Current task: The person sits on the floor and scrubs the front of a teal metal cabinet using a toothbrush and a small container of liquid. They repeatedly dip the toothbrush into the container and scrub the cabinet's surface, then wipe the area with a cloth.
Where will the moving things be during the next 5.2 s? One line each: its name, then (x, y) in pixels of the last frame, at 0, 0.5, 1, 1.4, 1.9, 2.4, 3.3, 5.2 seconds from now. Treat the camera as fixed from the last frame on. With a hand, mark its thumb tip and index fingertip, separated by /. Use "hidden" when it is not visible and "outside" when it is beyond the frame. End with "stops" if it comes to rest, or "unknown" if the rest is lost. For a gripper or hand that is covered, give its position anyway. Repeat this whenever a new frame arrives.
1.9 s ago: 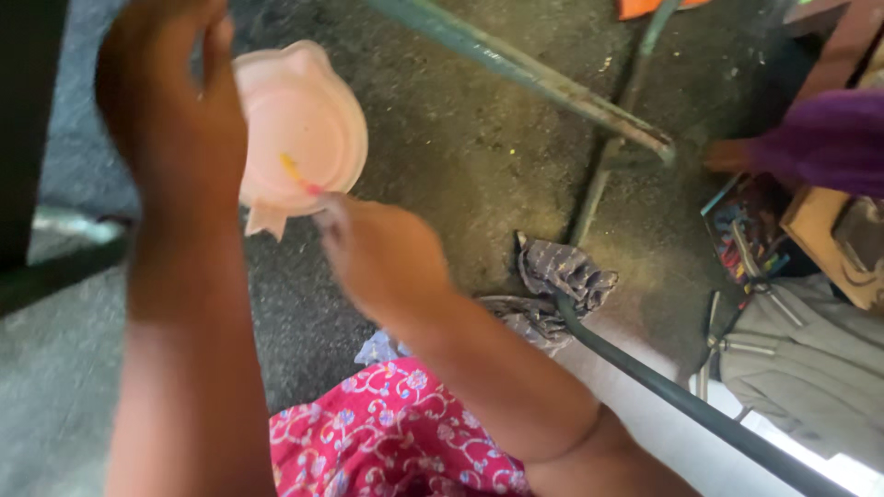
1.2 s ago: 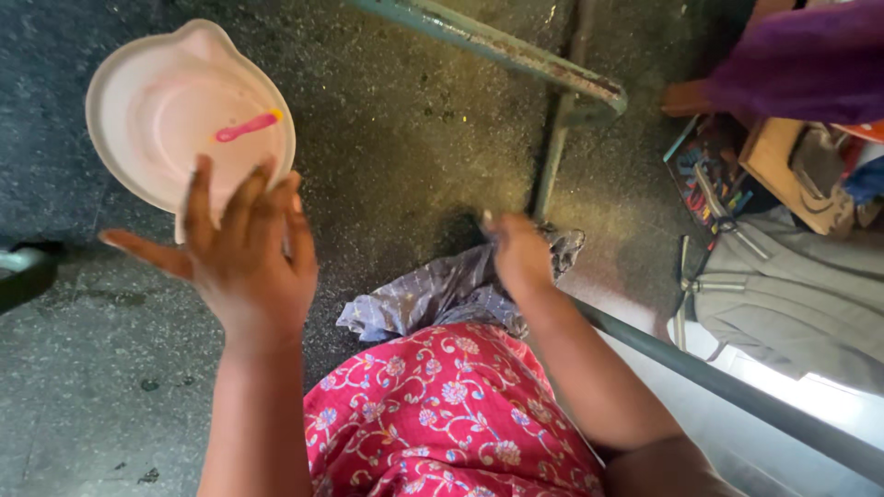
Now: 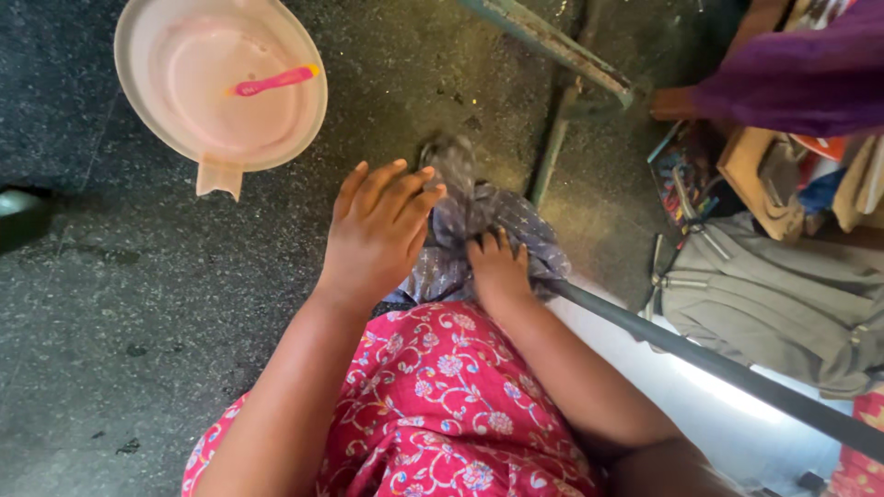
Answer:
grey patterned cloth: (477, 228) (474, 227) (481, 235) (479, 239) (482, 183) (521, 186) (548, 37) (498, 145)
left hand: (423, 212)/(436, 184) (459, 254)/(455, 191) (472, 237)/(474, 234) (478, 232)/(478, 219) (439, 239)/(439, 206) (412, 283)/(412, 221) (405, 278)/(409, 215) (326, 93)/(322, 50)
right hand: (461, 288)/(468, 241) (506, 205)/(504, 199) (476, 245)/(483, 221) (492, 228)/(478, 224) (513, 116)/(507, 136) (483, 303)/(479, 282) outside (383, 73)/(351, 34)

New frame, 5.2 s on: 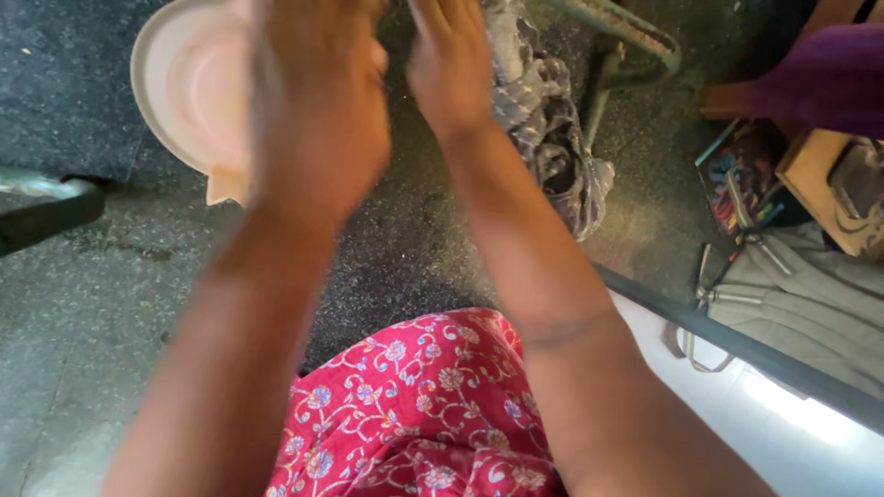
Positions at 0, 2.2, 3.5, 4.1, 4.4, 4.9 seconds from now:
pink and yellow toothbrush: (295, 39) (295, 39) (319, 175) (217, 266) (32, 302) outside
pale pink plastic jug: (207, 86) (233, 84) (302, 175) (207, 280) (29, 335) outside
grey patterned cloth: (541, 117) hidden (461, 177) stops
left hand: (353, 43)/outside (224, 190)/(175, 159) (221, 280)/(197, 264) outside outside outside

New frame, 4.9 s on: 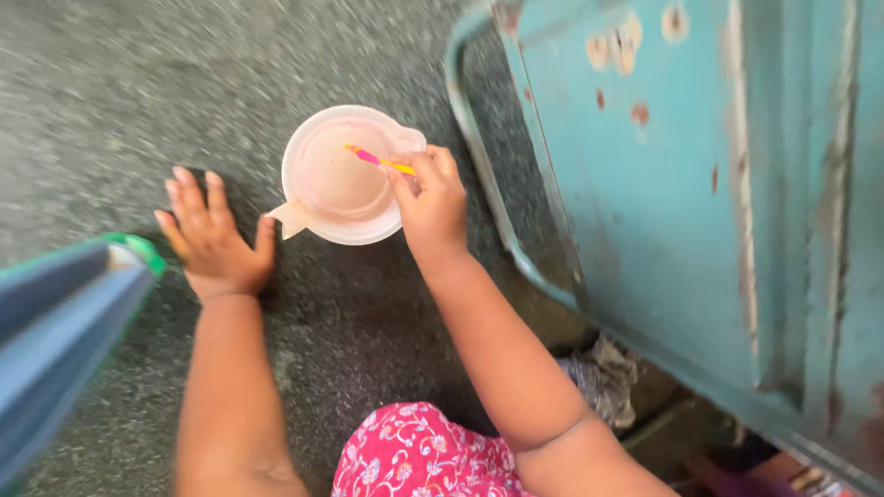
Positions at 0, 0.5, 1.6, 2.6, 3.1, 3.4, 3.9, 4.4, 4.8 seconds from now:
pink and yellow toothbrush: (381, 162) (228, 100) (176, 154) outside hidden outside hidden outside hidden
pale pink plastic jug: (348, 174) (218, 156) (223, 105) stops
left hand: (272, 217)/(208, 175) (232, 239)/(170, 214) (216, 239)/(132, 201) (199, 247)/(114, 215) (235, 266)/(187, 204) (254, 152)/(230, 87) (209, 11)/outside unknown
right hand: (386, 174)/(396, 163) (248, 116)/(256, 106) (190, 135)/(221, 136) (883, 147)/(841, 154) unknown

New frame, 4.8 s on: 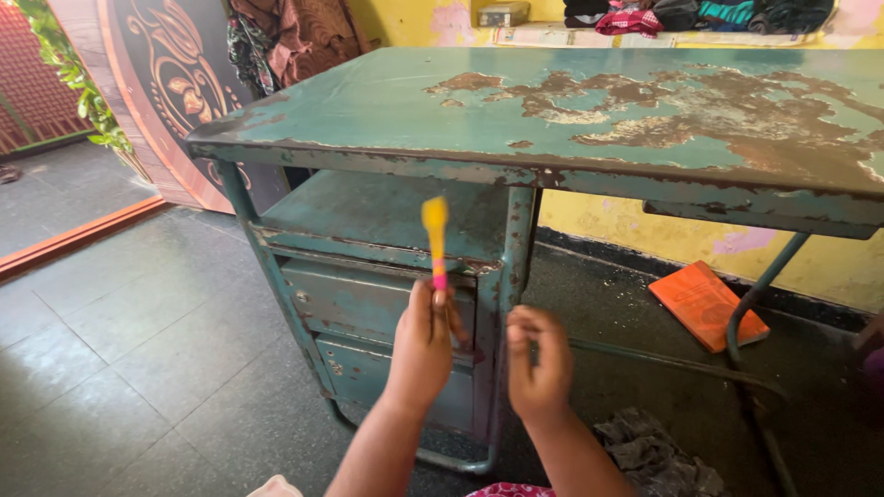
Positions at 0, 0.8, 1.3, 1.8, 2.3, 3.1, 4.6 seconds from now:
pink and yellow toothbrush: (439, 277) (489, 251) (471, 253) (475, 292) (463, 306) (405, 304) (401, 293)
left hand: (443, 293)/(449, 296) (459, 258)/(464, 248) (444, 263)/(442, 259) (447, 299)/(443, 292) (434, 316)/(433, 310) (408, 321)/(412, 326) (385, 305)/(389, 311)
right hand: (511, 332)/(516, 312) (526, 331)/(525, 298) (524, 342)/(519, 311) (518, 344)/(515, 318) (520, 343)/(516, 318) (518, 341)/(518, 318) (426, 241)/(435, 235)

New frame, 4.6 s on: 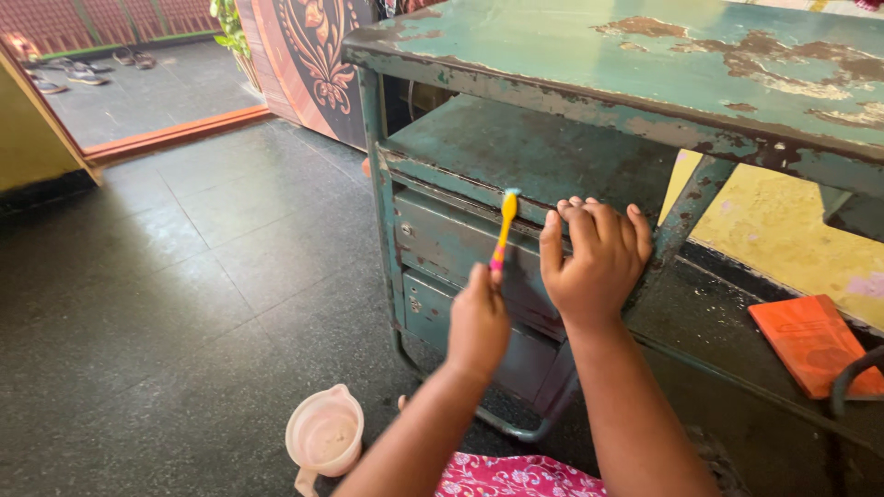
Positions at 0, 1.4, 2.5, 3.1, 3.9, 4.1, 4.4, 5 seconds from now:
pink and yellow toothbrush: (497, 260) (417, 247) (377, 322) (352, 423) (388, 411) (396, 408) (409, 351) (481, 216)
pale pink plastic jug: (325, 432) (325, 432) (325, 432) (327, 431) (358, 418) (361, 419) (368, 395) (402, 428)
left hand: (479, 268)/(481, 275) (424, 257)/(430, 271) (378, 344)/(389, 335) (309, 443)/(297, 456) (353, 424)/(352, 442) (353, 421)/(355, 434) (361, 394)/(367, 409) (422, 316)/(403, 296)
right hand: (554, 212)/(562, 208) (559, 215)/(560, 209) (430, 333)/(439, 305) (361, 415)/(360, 415) (388, 422)/(391, 419) (399, 406)/(403, 402) (429, 352)/(421, 350) (525, 253)/(487, 215)

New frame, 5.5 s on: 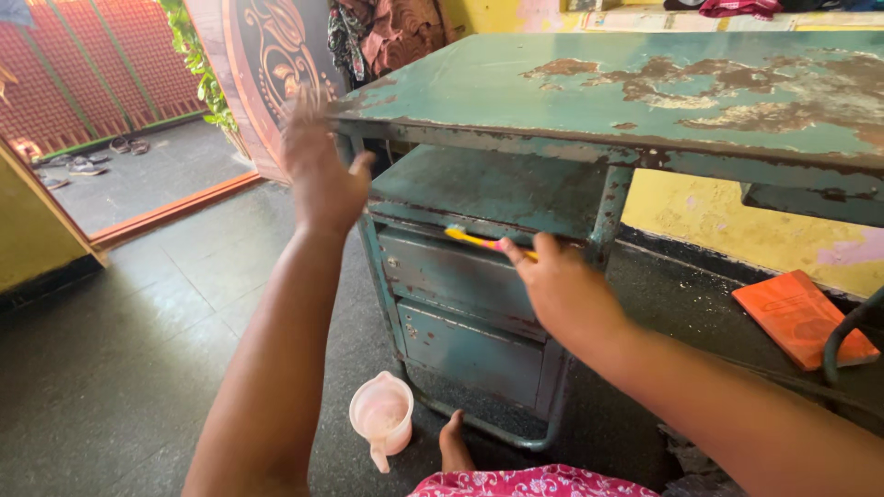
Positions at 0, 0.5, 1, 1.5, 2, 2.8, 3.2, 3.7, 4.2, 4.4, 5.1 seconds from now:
pink and yellow toothbrush: (495, 246) (491, 248) (473, 249) (533, 261) (618, 307) (517, 306) (536, 306) (525, 302) (509, 299) (434, 283) (396, 261)
left hand: (375, 158)/(327, 103) (441, 172)/(431, 108) (444, 176)/(433, 114) (445, 168)/(425, 106) (456, 171)/(429, 114) (530, 314)/(544, 318) (530, 315)/(544, 333) (516, 311)/(525, 329) (498, 307)/(504, 321) (441, 286)/(450, 308) (402, 263)/(400, 298)
right hand: (532, 271)/(498, 240) (537, 288)/(502, 247) (526, 286)/(493, 248) (585, 302)/(548, 261) (665, 352)/(635, 308) (542, 368)/(539, 319) (599, 229)/(654, 196) (610, 237)/(643, 205) (525, 303)/(528, 279) (524, 304)/(529, 285) (518, 305)/(532, 292)

